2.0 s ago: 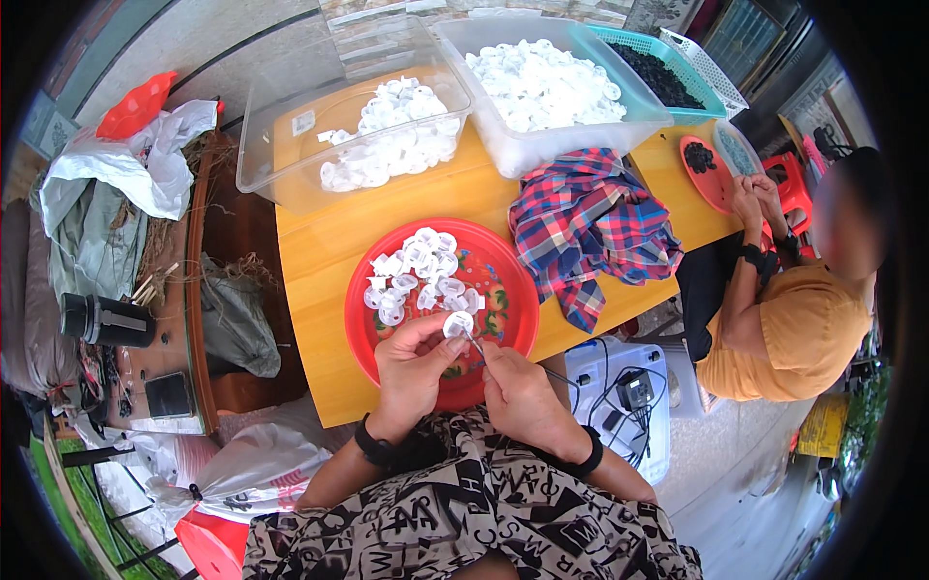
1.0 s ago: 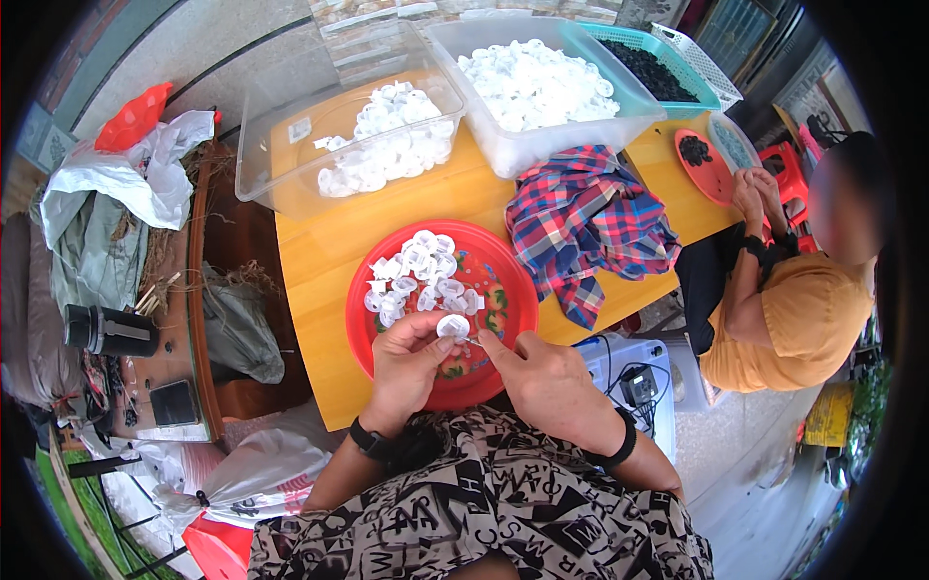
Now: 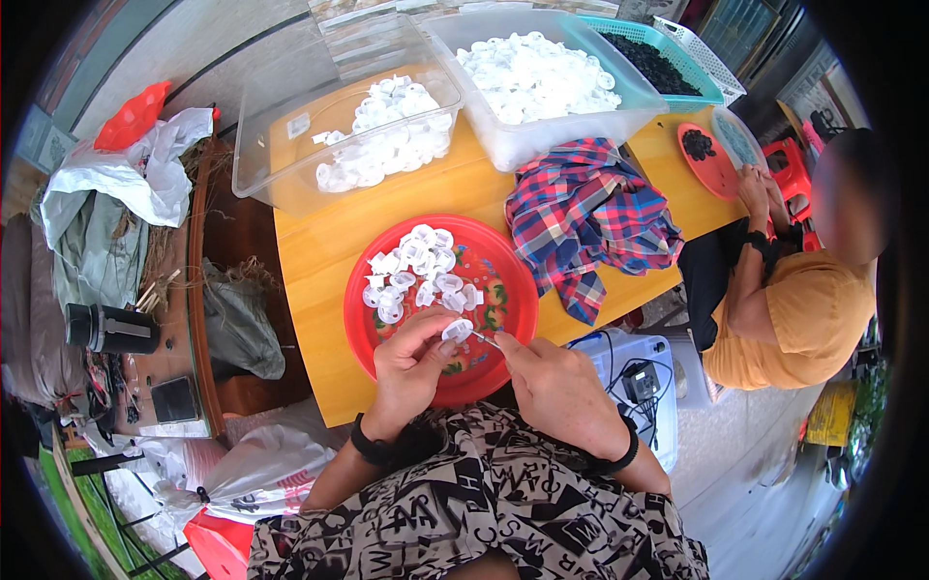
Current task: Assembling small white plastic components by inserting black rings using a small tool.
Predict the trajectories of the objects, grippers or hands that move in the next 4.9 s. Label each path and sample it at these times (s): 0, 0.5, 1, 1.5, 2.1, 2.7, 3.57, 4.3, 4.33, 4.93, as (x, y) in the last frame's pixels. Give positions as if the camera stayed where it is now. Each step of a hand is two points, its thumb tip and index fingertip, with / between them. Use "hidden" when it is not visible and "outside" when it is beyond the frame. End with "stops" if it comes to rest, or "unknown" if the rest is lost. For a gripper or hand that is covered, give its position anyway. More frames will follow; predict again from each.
small purple-handled metal tool: (488, 339) (481, 343) (492, 340) (470, 321) (601, 138) (489, 333) (483, 324) (489, 337) (489, 337) (493, 348)
round white plastic component: (390, 310) (390, 310) (390, 310) (390, 310) (390, 310) (408, 320) (463, 341) (475, 353) (473, 353) (456, 340)
left hand: (452, 344)/(458, 319) (457, 349)/(466, 326) (456, 352)/(461, 325) (456, 354)/(453, 320) (381, 323)/(373, 301) (396, 329)/(399, 312) (445, 351)/(452, 328) (466, 365)/(479, 336) (467, 365)/(480, 336) (452, 352)/(452, 320)
right hand: (519, 377)/(505, 338) (515, 372)/(496, 336) (516, 365)/(504, 341) (477, 345)/(481, 339) (586, 127)/(569, 119) (490, 355)/(484, 347) (477, 348)/(475, 337) (489, 353)/(491, 347) (489, 354)/(490, 348) (505, 366)/(499, 334)

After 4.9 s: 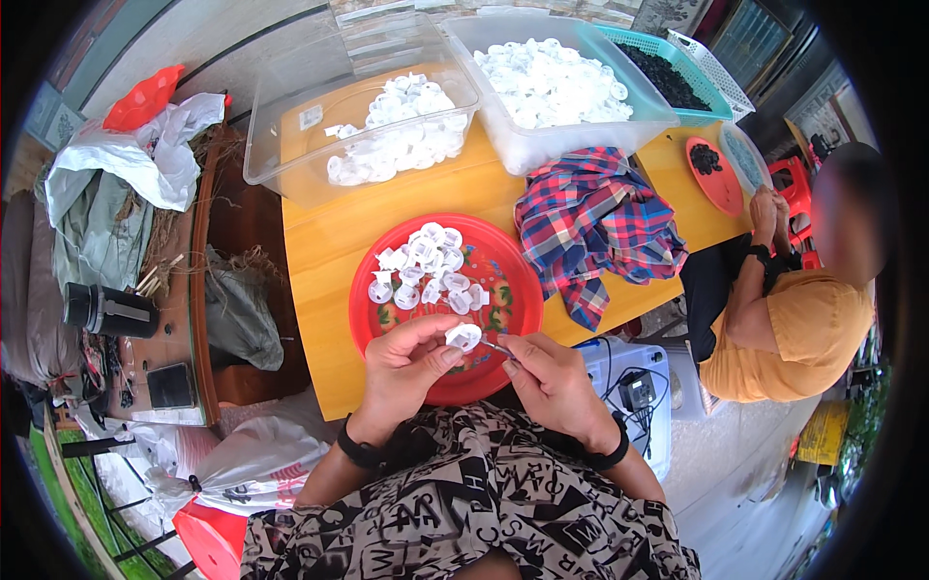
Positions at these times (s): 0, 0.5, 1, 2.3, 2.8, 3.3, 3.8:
small purple-handled metal tool: (498, 348) (489, 349) (486, 345) (487, 346) (488, 343) (483, 345) (477, 346)
right hand: (509, 367)/(505, 335) (510, 373)/(492, 330) (504, 368)/(486, 330) (517, 380)/(500, 336) (506, 371)/(500, 338) (500, 371)/(488, 335) (501, 384)/(492, 339)

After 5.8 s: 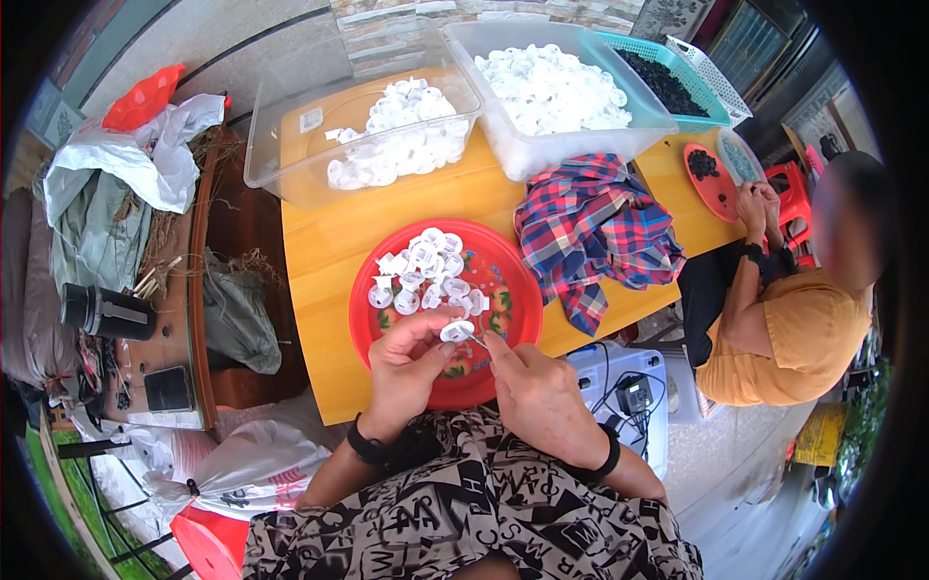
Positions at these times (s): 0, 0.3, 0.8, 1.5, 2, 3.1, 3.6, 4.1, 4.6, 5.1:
small purple-handled metal tool: (480, 344) (477, 343) (497, 338) (587, 188) (512, 331) (494, 346) (486, 358) (478, 363) (479, 359) (484, 353)
round white plastic component: (380, 296) (380, 296) (380, 296) (380, 296) (400, 315) (473, 360) (455, 347) stops
left hand: (452, 346)/(451, 320) (453, 350)/(456, 326) (447, 346)/(441, 315) (378, 322)/(372, 296) (394, 327)/(397, 316) (460, 371)/(464, 341) (452, 360)/(451, 329) (452, 361)/(452, 330) (453, 360)/(457, 332) (459, 356)/(458, 327)
right hand: (503, 372)/(494, 336) (506, 376)/(490, 335) (490, 352)/(490, 336) (579, 179)/(565, 171) (507, 350)/(500, 340) (484, 364)/(484, 352) (497, 376)/(492, 336) (494, 385)/(479, 339) (492, 383)/(476, 340) (508, 384)/(499, 345)

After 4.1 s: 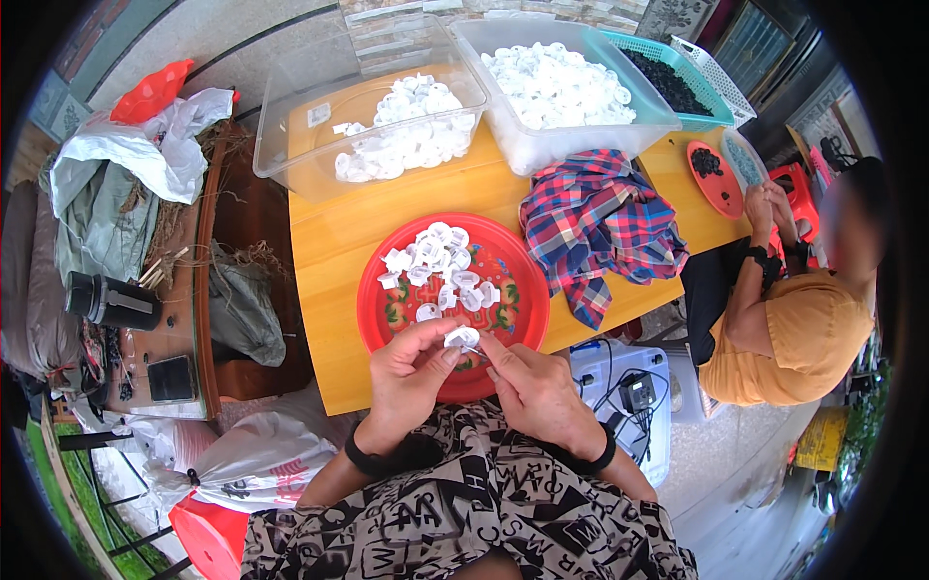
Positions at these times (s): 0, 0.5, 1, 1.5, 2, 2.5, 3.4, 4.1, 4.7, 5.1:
right hand: (498, 377)/(484, 330) (496, 375)/(481, 331) (512, 376)/(503, 336) (514, 380)/(501, 338) (521, 380)/(508, 338) (515, 372)/(500, 335) (520, 379)/(510, 336) (515, 375)/(511, 349) (507, 365)/(501, 334) (500, 367)/(499, 341)

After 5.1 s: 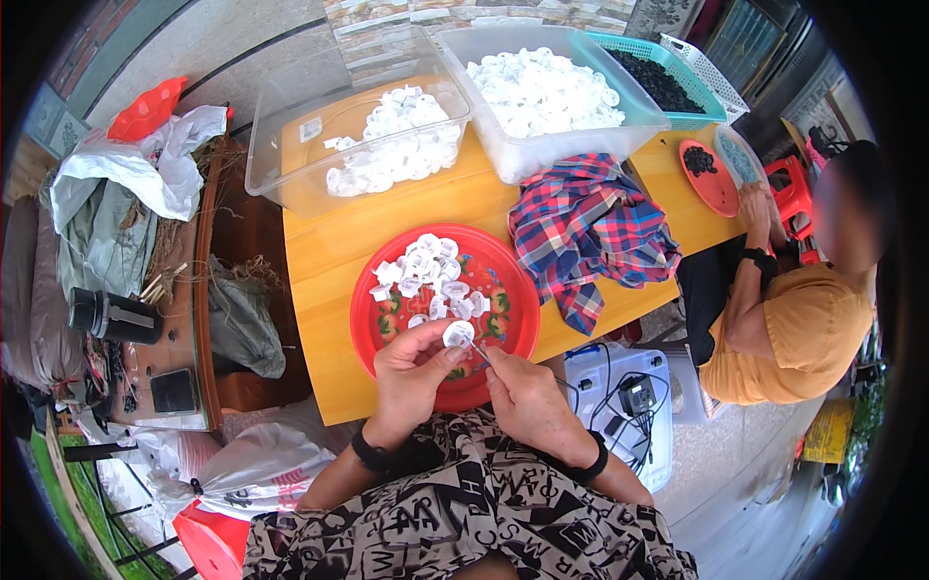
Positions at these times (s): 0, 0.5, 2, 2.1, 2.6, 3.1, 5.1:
small purple-handled metal tool: (480, 352) (477, 355) (480, 350) (477, 351) (471, 354) (480, 347) (577, 170)
left hand: (459, 351)/(456, 322) (460, 351)/(455, 322) (453, 354)/(457, 329) (454, 354)/(459, 331) (457, 355)/(460, 329) (455, 349)/(454, 320) (402, 326)/(395, 304)
right hand: (492, 376)/(490, 350) (488, 382)/(484, 351) (524, 385)/(504, 345) (519, 387)/(499, 346) (509, 387)/(491, 346) (516, 384)/(499, 343) (562, 148)/(545, 149)

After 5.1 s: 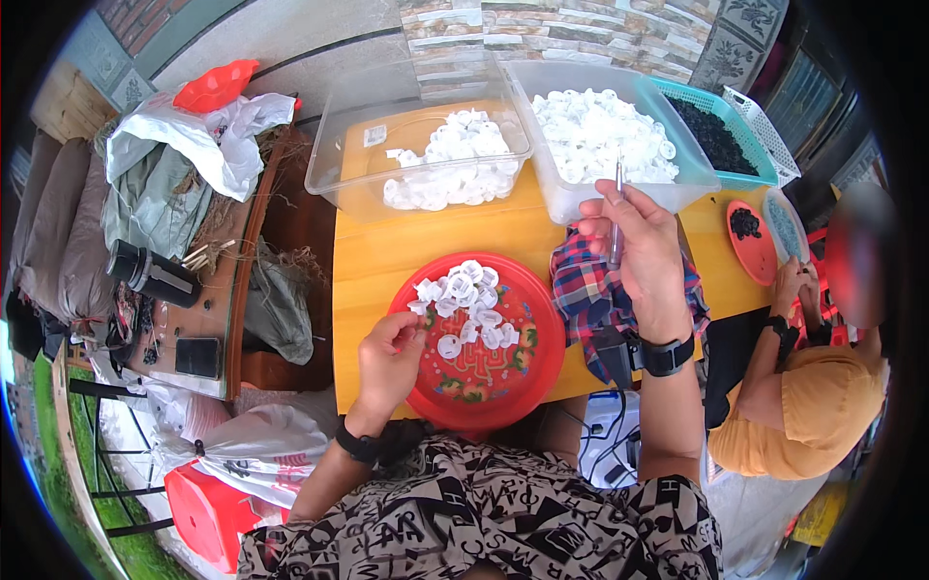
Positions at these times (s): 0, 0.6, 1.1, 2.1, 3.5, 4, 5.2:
small purple-handled metal tool: (617, 220) (495, 361) (487, 371) (491, 374) (480, 380) stops
round white plastic component: (449, 347) (459, 364) (473, 383) (452, 367) (456, 365) (456, 364) (450, 358)
left hand: (429, 340)/(426, 319) (452, 377)/(456, 348) (464, 384)/(474, 367) (447, 375)/(453, 350) stops
right hand: (605, 197)/(590, 195) (489, 381)/(483, 370) (488, 383)/(484, 368) (491, 392)/(492, 370) (488, 399)/(474, 366) (495, 405)/(482, 368) (486, 402)/(477, 367)

